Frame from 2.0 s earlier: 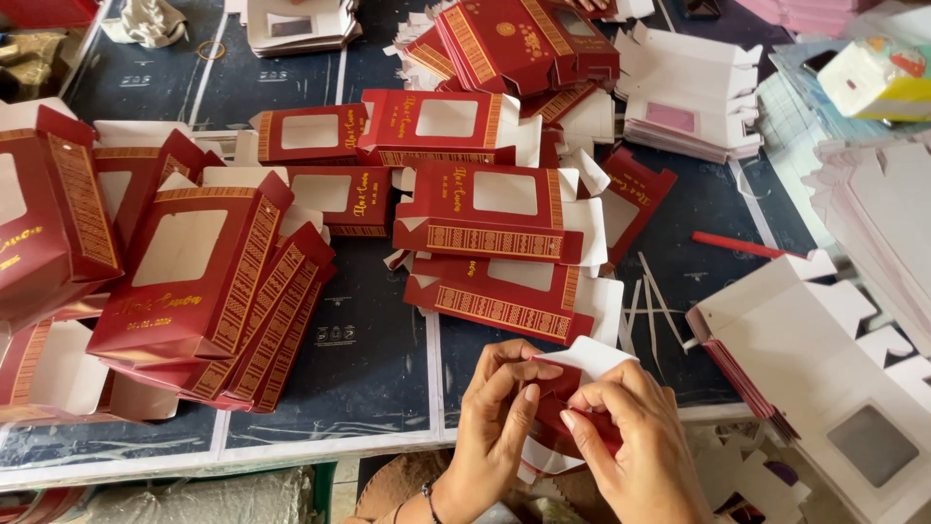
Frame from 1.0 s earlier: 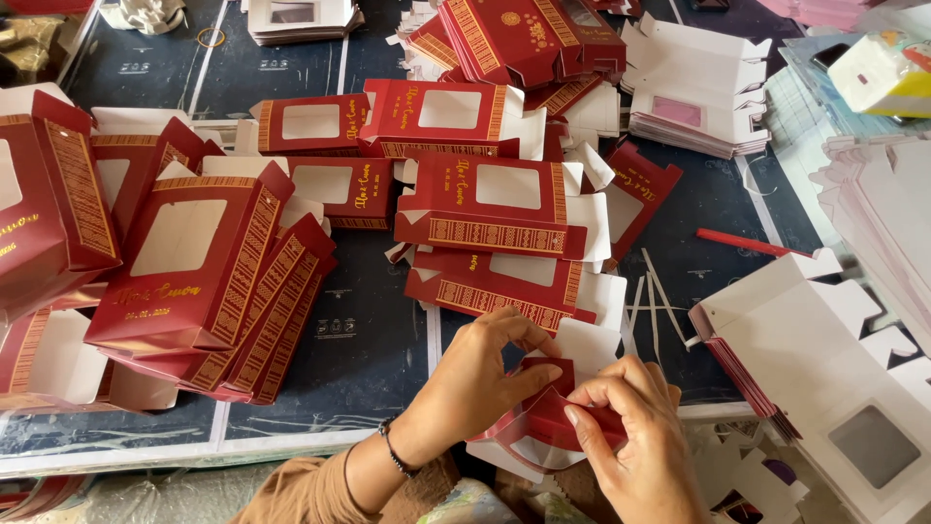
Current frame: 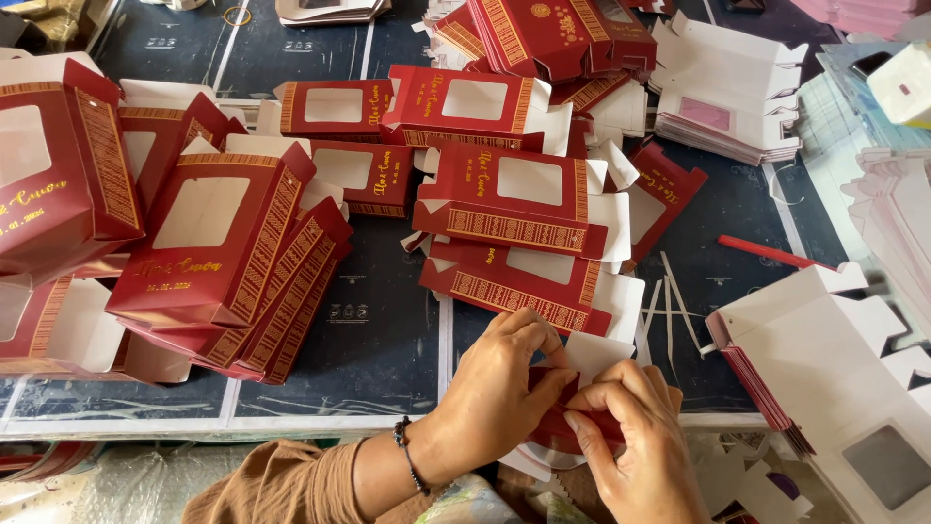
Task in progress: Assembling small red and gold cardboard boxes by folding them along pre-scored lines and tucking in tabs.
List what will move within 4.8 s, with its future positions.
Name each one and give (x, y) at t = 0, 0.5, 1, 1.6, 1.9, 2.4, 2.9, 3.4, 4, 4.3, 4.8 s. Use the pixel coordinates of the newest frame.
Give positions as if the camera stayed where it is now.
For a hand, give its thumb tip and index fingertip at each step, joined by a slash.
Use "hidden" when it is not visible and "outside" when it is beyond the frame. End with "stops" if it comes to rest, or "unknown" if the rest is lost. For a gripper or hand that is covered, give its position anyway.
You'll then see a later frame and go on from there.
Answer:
red and gold window box: (560, 410) (554, 410) (568, 405) (574, 411) (576, 420) (581, 416) (578, 414) (578, 408) (580, 413) (587, 410) (571, 369)
left hand: (564, 371)/(556, 368) (559, 381)/(567, 368) (554, 416)/(555, 366) (572, 421)/(565, 415) (576, 416)/(555, 428) (586, 434)/(567, 426) (607, 450)/(579, 426) (598, 430)/(575, 418) (598, 429)/(591, 428) (604, 435)/(597, 430) (568, 396)/(571, 370)
right hand: (570, 411)/(574, 417) (570, 407)/(574, 413) (660, 399)/(637, 387) (617, 394)/(604, 380) (600, 402)/(607, 404) (602, 410)/(594, 399) (602, 402)/(610, 400) (596, 395)/(603, 392) (606, 406)/(596, 394) (628, 421)/(616, 399) (620, 396)/(618, 374)

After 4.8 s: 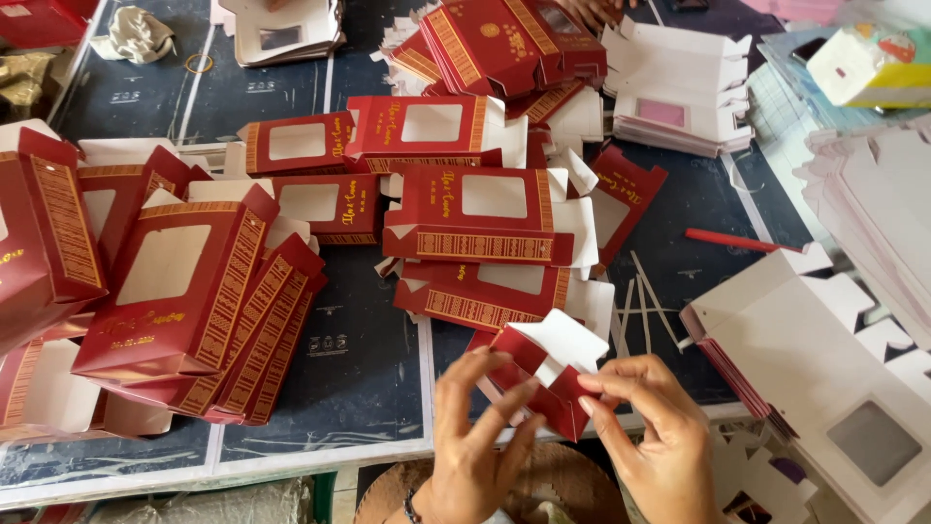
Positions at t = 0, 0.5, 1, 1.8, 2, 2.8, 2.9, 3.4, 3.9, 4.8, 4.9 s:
red and gold window box: (535, 378) (540, 378) (540, 388) (544, 396) stops
left hand: (533, 406)/(532, 380) (568, 444)/(550, 372) (559, 465)/(543, 406) (555, 460)/(522, 392) (555, 456)/(521, 387) (556, 458)/(514, 384) (558, 459)/(517, 385) (560, 455)/(547, 393) (553, 463)/(555, 391) (544, 459)/(565, 402) (543, 461)/(564, 403)
right hand: (586, 400)/(581, 378) (593, 425)/(579, 411) (586, 384)/(567, 347) (560, 385)/(554, 365) (551, 382)/(547, 371) (563, 417)/(537, 373) (565, 418)/(542, 374) (563, 417)/(546, 375) (561, 410)/(549, 376) (553, 415)/(565, 400) (553, 414)/(565, 398)

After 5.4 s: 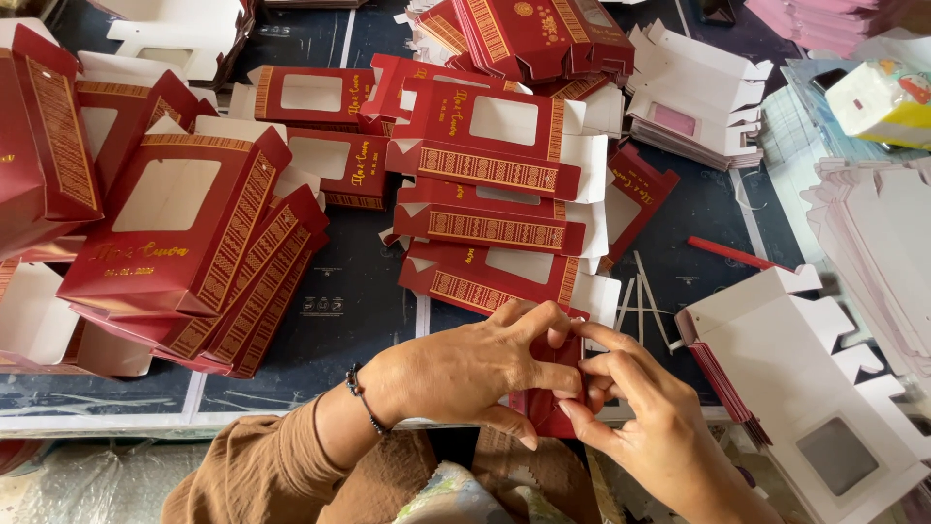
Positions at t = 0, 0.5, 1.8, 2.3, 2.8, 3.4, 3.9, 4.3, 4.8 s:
left hand: (544, 441)/(582, 398) (527, 441)/(564, 412) (529, 452)/(559, 410) (528, 455)/(552, 411) (526, 456)/(562, 375) (530, 459)/(557, 376) (532, 458)/(565, 383) (513, 453)/(565, 400) (548, 447)/(577, 406)
right hand: (567, 397)/(582, 382) (565, 405)/(584, 391) (567, 394)/(586, 390) (570, 400)/(583, 386) (562, 408)/(572, 392) (565, 398)/(571, 362) (571, 394)/(570, 366) (558, 433)/(561, 394) (559, 425)/(567, 404)

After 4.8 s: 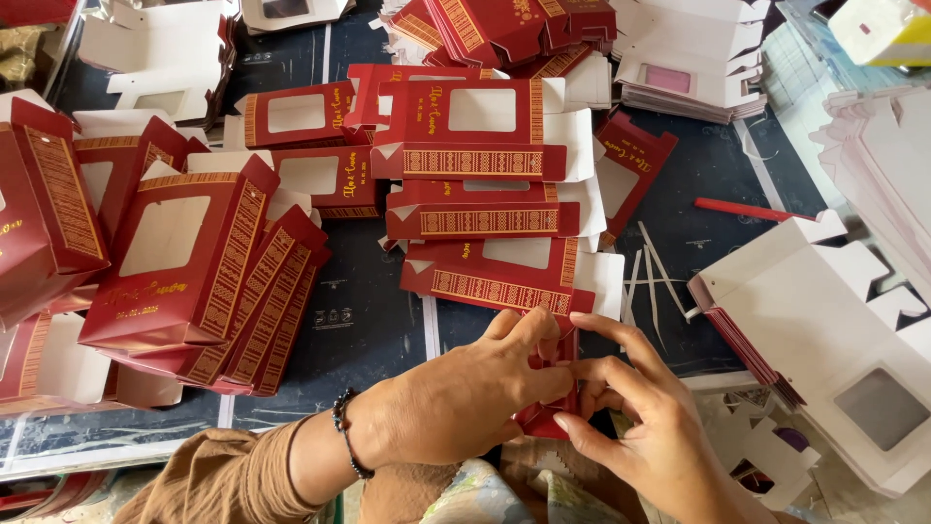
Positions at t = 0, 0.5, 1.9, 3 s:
left hand: (552, 436)/(577, 392) (534, 428)/(569, 410) (525, 445)/(563, 413) (534, 452)/(541, 420)
right hand: (561, 413)/(568, 391) (548, 404)/(572, 403) (555, 382)/(560, 358) (568, 378)/(575, 314)

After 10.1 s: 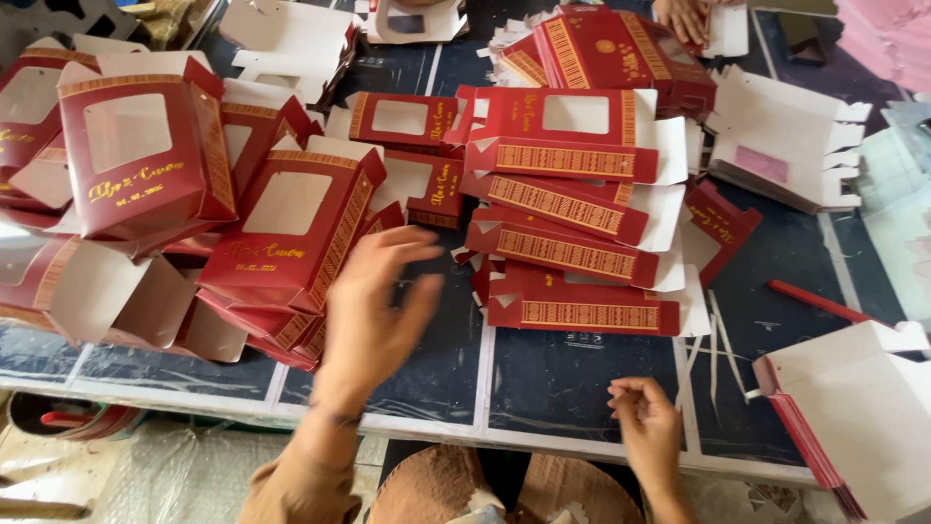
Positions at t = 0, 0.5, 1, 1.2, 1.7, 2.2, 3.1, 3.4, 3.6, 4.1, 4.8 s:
red and gold window box: (585, 300) (607, 283) (597, 400) (561, 402) (553, 435) (560, 472) (584, 486) (564, 486) (560, 487) (548, 484) (554, 493)
left hand: (419, 275)/(425, 252) (538, 283)/(554, 255) (533, 388)/(560, 367) (472, 386)/(515, 361) (505, 410)/(473, 351) (507, 504)/(588, 375) outside/(580, 440) (563, 501)/(562, 458) (561, 512)/(566, 456) (542, 499)/(558, 446) (558, 502)/(558, 448)
right hand: (619, 390)/(613, 388) (618, 391)/(612, 390) (726, 398)/(641, 368) (632, 423)/(625, 391) (597, 466)/(612, 419) (597, 457)/(589, 399) outside/(615, 419) outside/(592, 419) outside/(587, 423) outside/(584, 422) (587, 515)/(576, 435)

